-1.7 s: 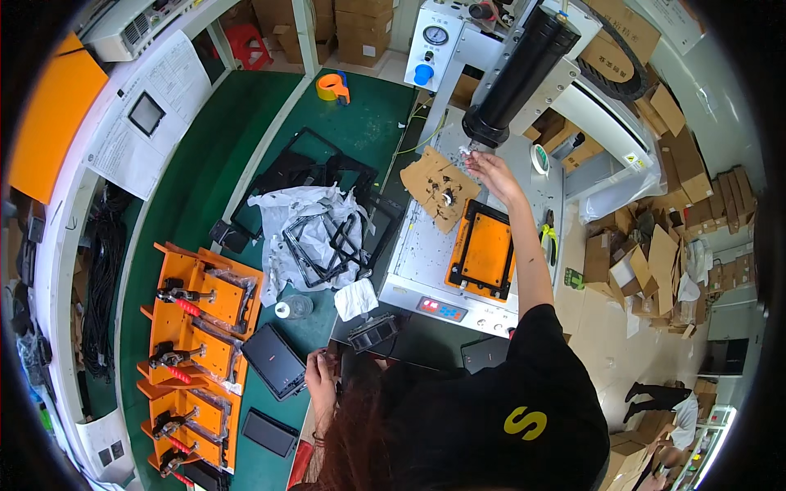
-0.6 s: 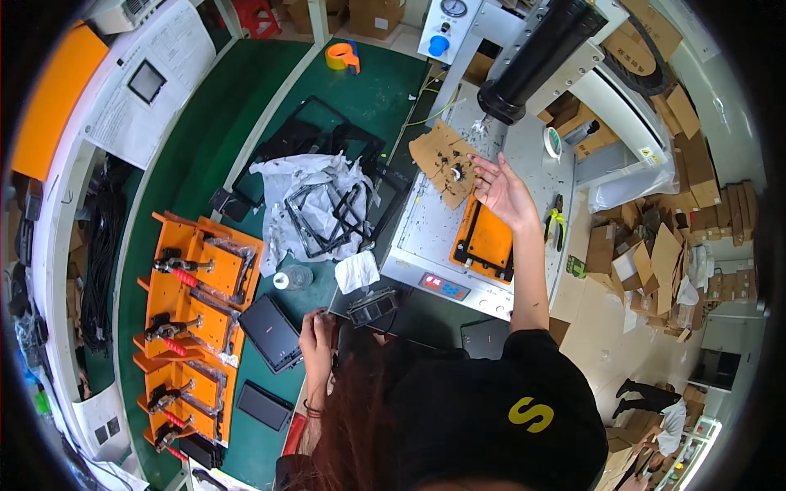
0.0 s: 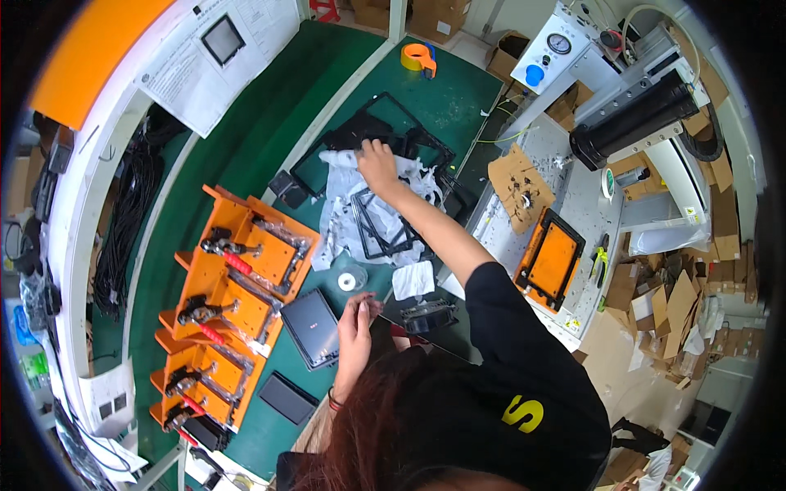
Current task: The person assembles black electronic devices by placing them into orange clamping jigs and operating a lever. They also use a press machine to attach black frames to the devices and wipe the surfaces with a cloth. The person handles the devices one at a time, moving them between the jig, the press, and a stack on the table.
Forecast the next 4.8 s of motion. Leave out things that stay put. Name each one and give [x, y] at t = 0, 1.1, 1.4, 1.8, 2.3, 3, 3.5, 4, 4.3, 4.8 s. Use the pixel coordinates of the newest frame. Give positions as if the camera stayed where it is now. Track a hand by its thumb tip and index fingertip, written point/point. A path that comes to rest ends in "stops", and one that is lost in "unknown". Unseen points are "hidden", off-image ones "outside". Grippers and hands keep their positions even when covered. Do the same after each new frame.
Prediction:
small torn piece of white cloth: hidden [347, 163] [356, 169] [411, 160] [507, 211] [517, 157] [529, 151] [540, 154] stops
left hand: [363, 303]/[373, 296] [361, 183]/[353, 177] [361, 175]/[352, 183] [352, 180]/[321, 145] [505, 206]/[504, 202] [505, 155]/[503, 156] [519, 145]/[516, 145] [535, 144]/[536, 143] [526, 158]/[531, 141] [525, 152]/[525, 140]
right hand: [360, 166]/[361, 154] [350, 170]/[351, 162] [360, 172]/[363, 163] [405, 171]/[410, 160] [513, 212]/[515, 208] [533, 164]/[528, 165] [548, 162]/[544, 163] [548, 156]/[546, 155] [548, 157]/[546, 153] [549, 169]/[559, 158]

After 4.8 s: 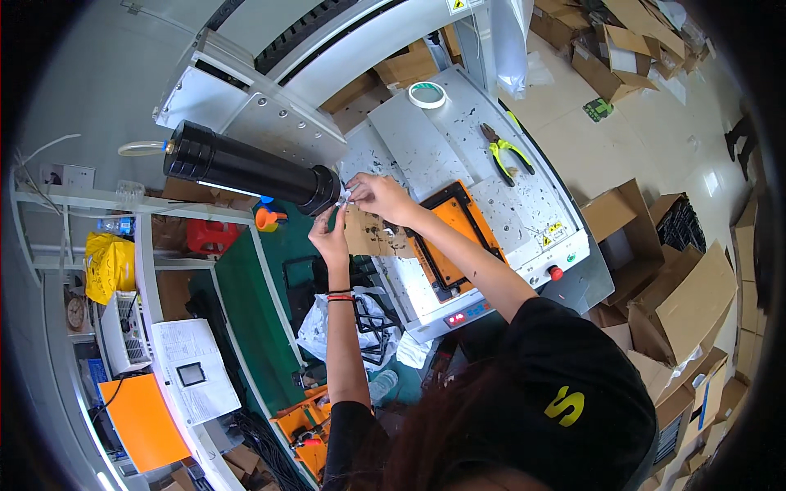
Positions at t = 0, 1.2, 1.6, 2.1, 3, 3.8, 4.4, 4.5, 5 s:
small torn piece of white cloth: [344, 196] [345, 201] [347, 198] [345, 199] [349, 199] [349, 199] [367, 215] [369, 226] hidden
left hand: [343, 211]/[334, 204] [345, 210]/[339, 202] [345, 206]/[340, 201] [343, 206]/[341, 203] [346, 206]/[342, 203] [347, 204]/[341, 204] [365, 220]/[363, 218] [366, 229]/[365, 227] [308, 325]/[309, 324]
right hand: [357, 204]/[351, 187] [354, 199]/[353, 193] [353, 197]/[352, 190] [352, 198]/[349, 192] [356, 198]/[355, 192] [356, 197]/[355, 191] [372, 212]/[372, 208] [375, 221]/[374, 217] [404, 293]/[397, 287]

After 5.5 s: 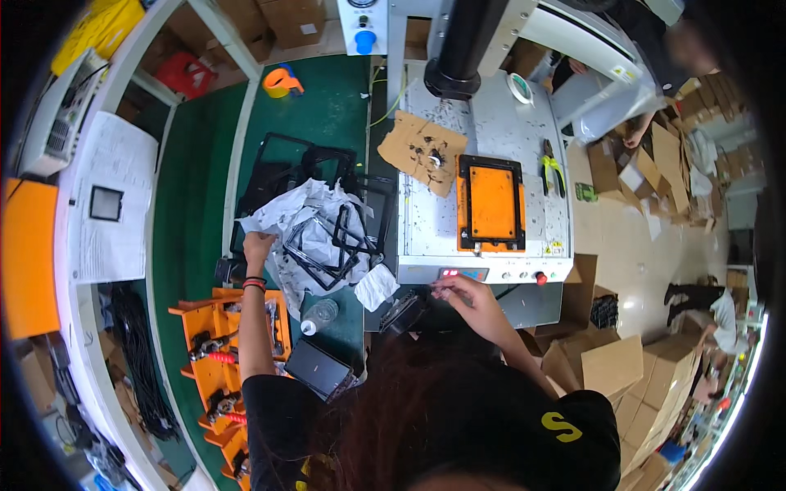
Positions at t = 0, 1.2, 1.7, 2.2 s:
left hand: [273, 235]/[265, 239] [422, 350]/[417, 354] [391, 351]/[390, 351] [391, 354]/[392, 352]
right hand: [448, 293]/[437, 286] [433, 349]/[427, 350] [456, 11]/[460, 11] unknown

